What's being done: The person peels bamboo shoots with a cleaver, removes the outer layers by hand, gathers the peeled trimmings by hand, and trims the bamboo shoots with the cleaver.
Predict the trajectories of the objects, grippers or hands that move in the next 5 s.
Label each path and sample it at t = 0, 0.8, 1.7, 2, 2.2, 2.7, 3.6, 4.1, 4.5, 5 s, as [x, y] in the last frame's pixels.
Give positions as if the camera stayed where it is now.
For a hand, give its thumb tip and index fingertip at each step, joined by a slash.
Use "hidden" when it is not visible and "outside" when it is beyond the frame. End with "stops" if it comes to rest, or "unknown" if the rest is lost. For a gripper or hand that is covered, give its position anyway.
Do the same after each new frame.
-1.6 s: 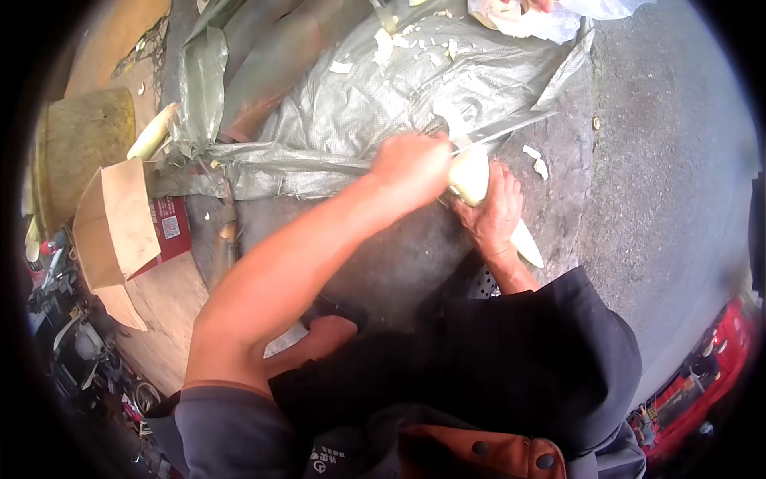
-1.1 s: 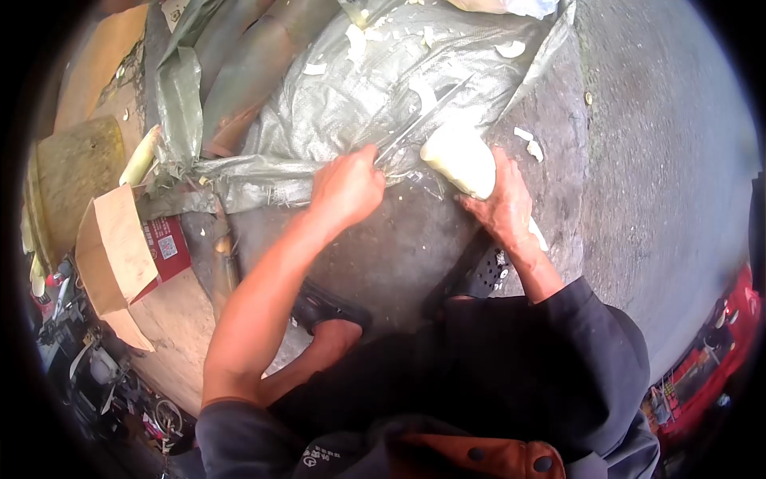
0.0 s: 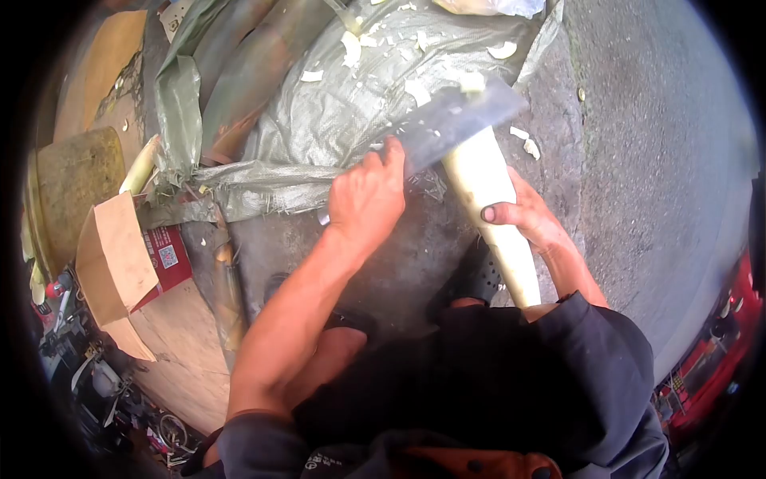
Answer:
steel cleaver: [445, 123] [511, 190] [524, 201] [560, 209] [574, 195] [571, 215] [559, 167] [562, 159] [575, 185] [567, 173]
large peeled bamboo shoot: [491, 201] [512, 200] [524, 209] [539, 227] [559, 228] [566, 232] [562, 230] [562, 225] stops
left hand: [388, 176]/[392, 144] [423, 207]/[449, 164] [439, 227]/[469, 186] [489, 223]/[515, 193] [506, 215]/[532, 183] [504, 226]/[532, 194] [491, 211]/[513, 169] [492, 209]/[518, 165] [491, 214]/[522, 175] [494, 210]/[522, 170]
right hand: [490, 213]/[481, 171] [523, 188]/[495, 174] [541, 205]/[505, 190] [569, 213]/[533, 198] [596, 219]/[552, 195] [605, 224]/[565, 200] [581, 235]/[549, 213] [590, 219]/[550, 199] [603, 217]/[550, 193] [594, 212]/[553, 191]

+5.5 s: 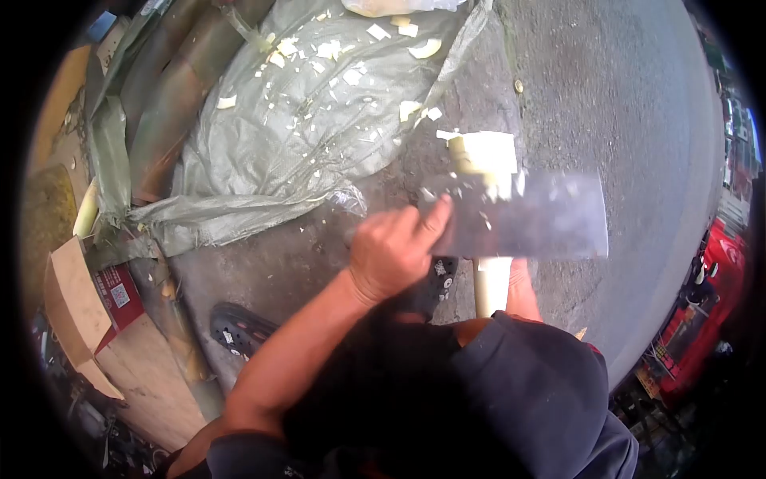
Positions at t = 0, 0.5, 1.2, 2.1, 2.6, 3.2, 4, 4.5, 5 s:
steel cleaver: [507, 216] [505, 207] [495, 200] [487, 140] [512, 244] [512, 186] [517, 207] [511, 233] [504, 185]
large peeled bamboo shoot: [491, 223] [494, 214] [492, 214] [498, 210] [503, 206] [507, 214] [510, 203] [501, 193] [507, 205]
left hand: [421, 230]/[449, 195] [411, 216]/[444, 172] [403, 221]/[436, 177] [417, 196]/[435, 153] [429, 245]/[466, 215] [435, 202]/[458, 166] [446, 213]/[470, 186] [433, 234]/[460, 203] [420, 204]/[448, 166]
right hand: [539, 209]/[477, 196] [541, 204]/[481, 184] [546, 201]/[483, 172] [537, 200]/[481, 182] [543, 193]/[494, 175] [552, 198]/[501, 175] [525, 182]/[508, 167] [549, 177]/[487, 156] [548, 177]/[499, 155]

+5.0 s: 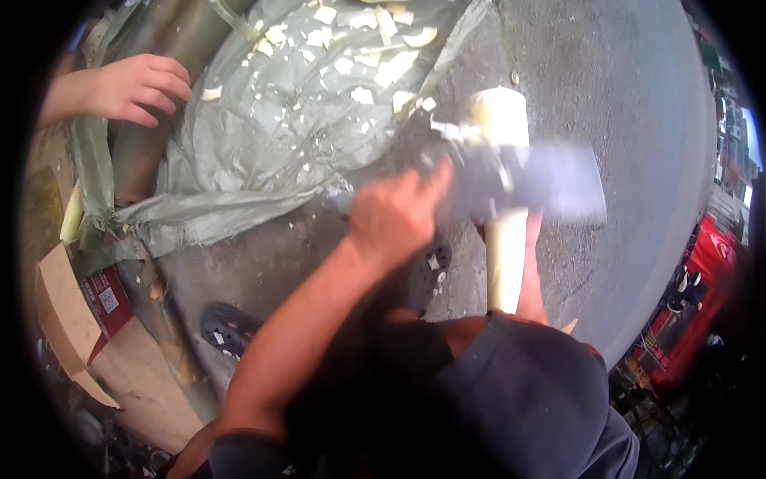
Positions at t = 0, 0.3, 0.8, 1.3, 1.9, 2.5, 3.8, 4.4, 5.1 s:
steel cleaver: [505, 182] [517, 240] [521, 248] [535, 243] [554, 167] [559, 244] [552, 201] [568, 218] [553, 209]
large peeled bamboo shoot: [505, 201] [503, 185] [505, 192] [520, 195] [547, 223] [539, 221] [538, 219] [551, 202] [540, 217]
left hand: [417, 200]/[446, 161] [431, 230]/[466, 202] [435, 247]/[474, 215] [457, 232]/[487, 204] [460, 190]/[496, 147] [471, 233]/[525, 200] [481, 200]/[515, 168] [495, 203]/[532, 180] [482, 212]/[511, 180]
right hand: [548, 174]/[498, 150] [543, 167]/[495, 152] [551, 183]/[491, 162] [565, 194]/[508, 164] [583, 209]/[539, 185] [590, 194]/[542, 169] [583, 189]/[546, 163] [593, 163]/[552, 141] [583, 179]/[542, 157]

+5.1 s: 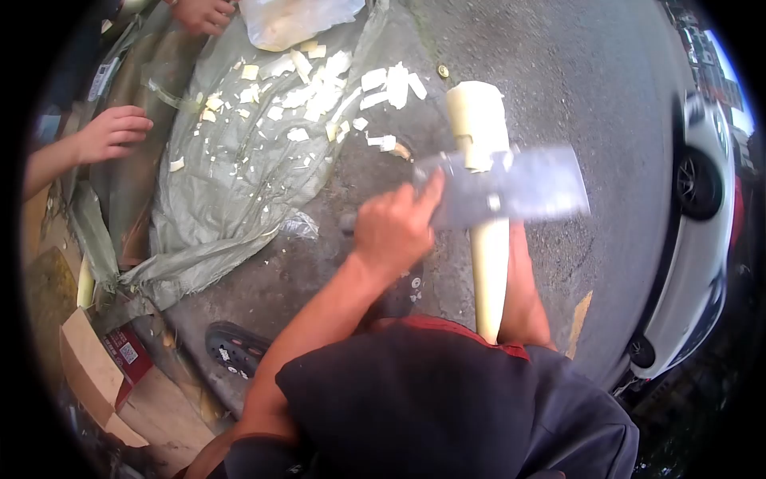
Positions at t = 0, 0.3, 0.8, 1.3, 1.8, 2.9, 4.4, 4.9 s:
steel cleaver: [491, 189] [471, 116] [476, 117] [476, 142] [472, 155] [489, 193] [460, 146] [466, 148]
large peeled bamboo shoot: [487, 201] [494, 206] [498, 209] [495, 221] [489, 223] [491, 222] [480, 211] [480, 214]
left hand: [419, 212]/[437, 173] [420, 166]/[422, 126] [424, 159]/[426, 126] [425, 179]/[429, 149] [415, 190]/[423, 157] [421, 210]/[434, 181] [405, 191]/[409, 157] [404, 189]/[412, 152]
right hand: [523, 150]/[473, 141] [522, 160]/[475, 148] [527, 175]/[482, 159] [523, 182]/[481, 169] [512, 184]/[473, 170] [526, 189]/[488, 174] [517, 186]/[463, 172] [515, 190]/[467, 176]

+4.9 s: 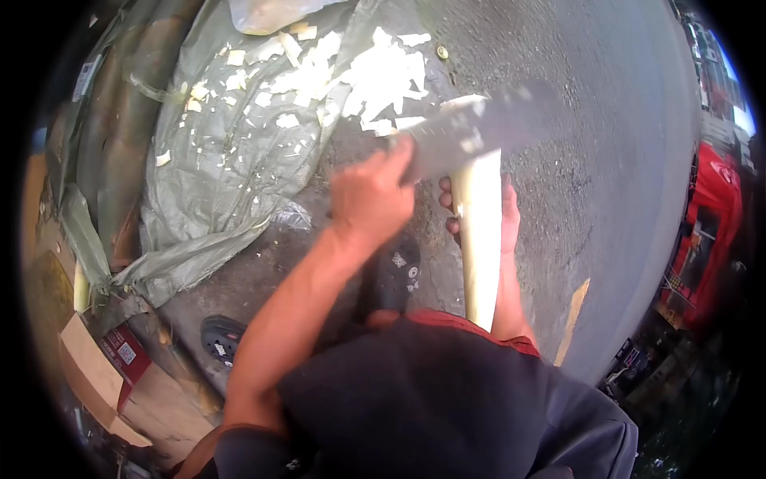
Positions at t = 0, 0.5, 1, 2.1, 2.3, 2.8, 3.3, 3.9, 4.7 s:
steel cleaver: [467, 135] [458, 126] [498, 244] [476, 179] [433, 154] [420, 133] [391, 115] [341, 96] [240, 107]
large peeled bamboo shoot: [480, 204] [481, 202] [492, 193] [499, 200] [521, 171] [501, 153] [481, 153] [422, 191] [314, 138]
left hand: [400, 179]/[408, 139] [405, 170]/[405, 134] [418, 252]/[445, 216] [406, 208]/[416, 173] [376, 209]/[378, 181] [401, 198]/[399, 204] [394, 192]/[387, 194] [341, 172]/[346, 172] [217, 196]/[213, 184]
right hand: [517, 180]/[467, 163] [508, 170]/[465, 158] [529, 162]/[476, 151] [527, 162]/[500, 146] [564, 135]/[537, 120] [554, 123]/[533, 107] [536, 132]/[526, 118] [473, 196]/[447, 193] [349, 178]/[349, 131]

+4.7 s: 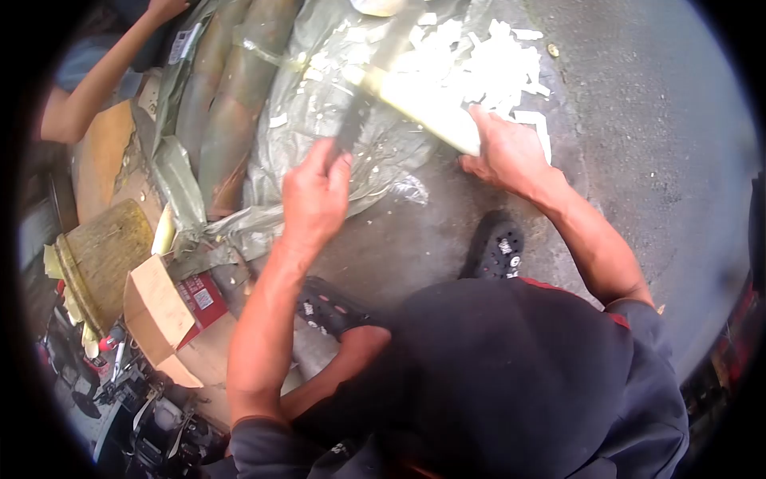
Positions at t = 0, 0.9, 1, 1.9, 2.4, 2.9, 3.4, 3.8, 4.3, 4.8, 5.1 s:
steel cleaver: [373, 78] [393, 151] [397, 150] [385, 153] [385, 143] [389, 155] [401, 127] [395, 144] [364, 169] [308, 190] [310, 192]
large peeled bamboo shoot: [440, 117] [428, 132] [430, 135] [438, 172] [447, 178] [430, 175] [435, 170] [440, 170] [439, 169] [421, 158] [398, 173]
left hand: [345, 157]/[341, 146] [366, 200]/[356, 195] [366, 200]/[357, 194] [357, 197]/[349, 189] [348, 197]/[341, 187] [354, 197]/[348, 189] [364, 170]/[361, 160] [358, 186]/[353, 178] [330, 214]/[328, 204] [282, 232]/[273, 208] [330, 124]/[333, 126]
right hand: [471, 159]/[474, 114] [449, 169]/[453, 133] [445, 170]/[452, 134] [435, 162]/[429, 168] [445, 150]/[430, 167] [414, 182]/[414, 171] [426, 161]/[413, 174] [434, 146]/[415, 171] [413, 156]/[419, 149] [397, 144]/[415, 129] [374, 158]/[389, 143]

